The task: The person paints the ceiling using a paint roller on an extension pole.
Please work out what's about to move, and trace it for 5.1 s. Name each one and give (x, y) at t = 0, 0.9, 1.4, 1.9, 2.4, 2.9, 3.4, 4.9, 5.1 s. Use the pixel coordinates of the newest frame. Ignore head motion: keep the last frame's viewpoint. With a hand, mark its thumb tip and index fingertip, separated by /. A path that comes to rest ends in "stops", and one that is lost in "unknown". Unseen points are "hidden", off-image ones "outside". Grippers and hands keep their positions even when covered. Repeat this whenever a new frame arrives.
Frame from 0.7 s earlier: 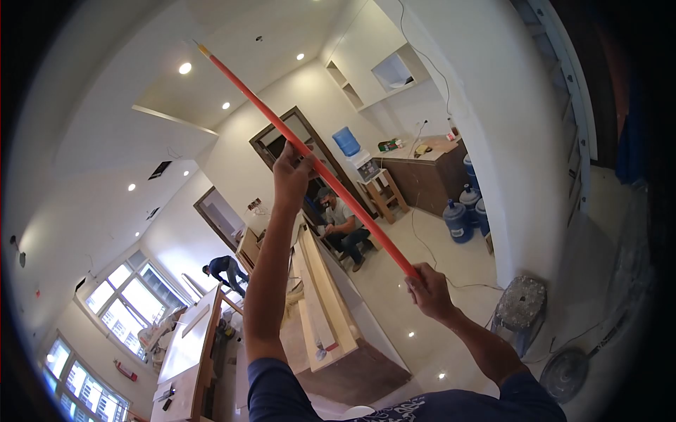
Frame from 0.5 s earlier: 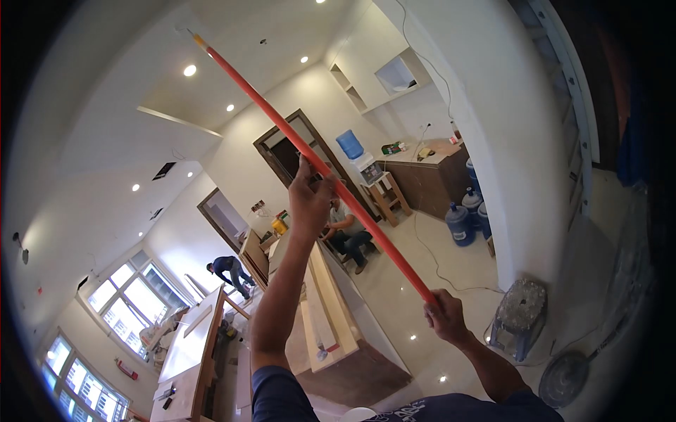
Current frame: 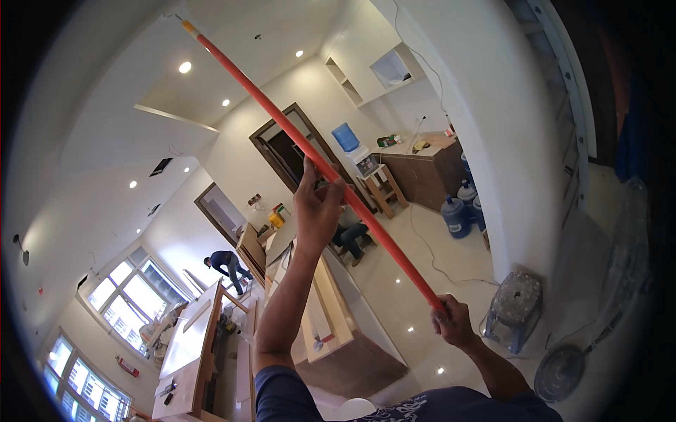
paint roller on orange extension pole: (320, 164) (321, 141) (318, 145) (306, 141) (322, 147) (336, 149) (320, 146) (341, 139) (348, 138)
left hand: (339, 179)/(309, 154) (315, 132)/(314, 128) (314, 136)/(311, 132) (301, 131)/(302, 129) (327, 146)/(320, 135) (356, 168)/(322, 141) (319, 143)/(315, 132) (360, 157)/(326, 131) (372, 162)/(333, 131)
right hand: (432, 311)/(432, 304) (398, 229)/(399, 228) (392, 230)/(393, 232) (379, 227)/(381, 229) (419, 270)/(419, 268) (447, 299)/(445, 294) (407, 254)/(407, 254) (449, 285)/(447, 281) (460, 293)/(458, 290)

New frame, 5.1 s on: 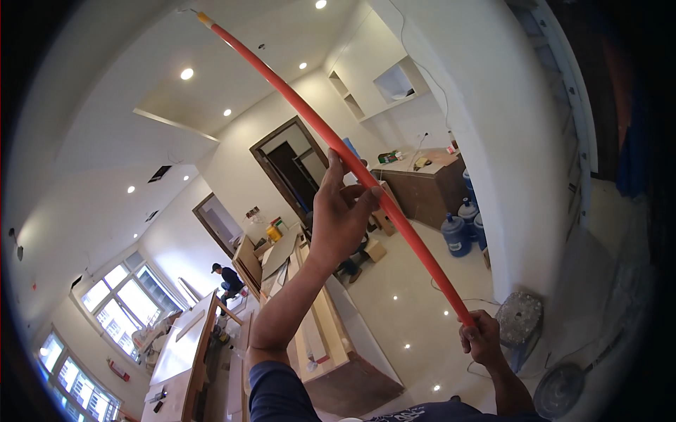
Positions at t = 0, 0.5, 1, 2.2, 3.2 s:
paint roller on orange extension pole: (350, 158) (339, 153) (343, 165) (324, 156) (342, 161)
left hand: (375, 187)/(333, 150) (371, 187)/(325, 145) (371, 194)/(331, 157) (323, 149)/(317, 137) (362, 197)/(331, 150)
right hand: (464, 326)/(461, 322) (454, 327)/(451, 323) (454, 326)/(453, 320) (409, 265)/(409, 265) (457, 325)/(454, 318)

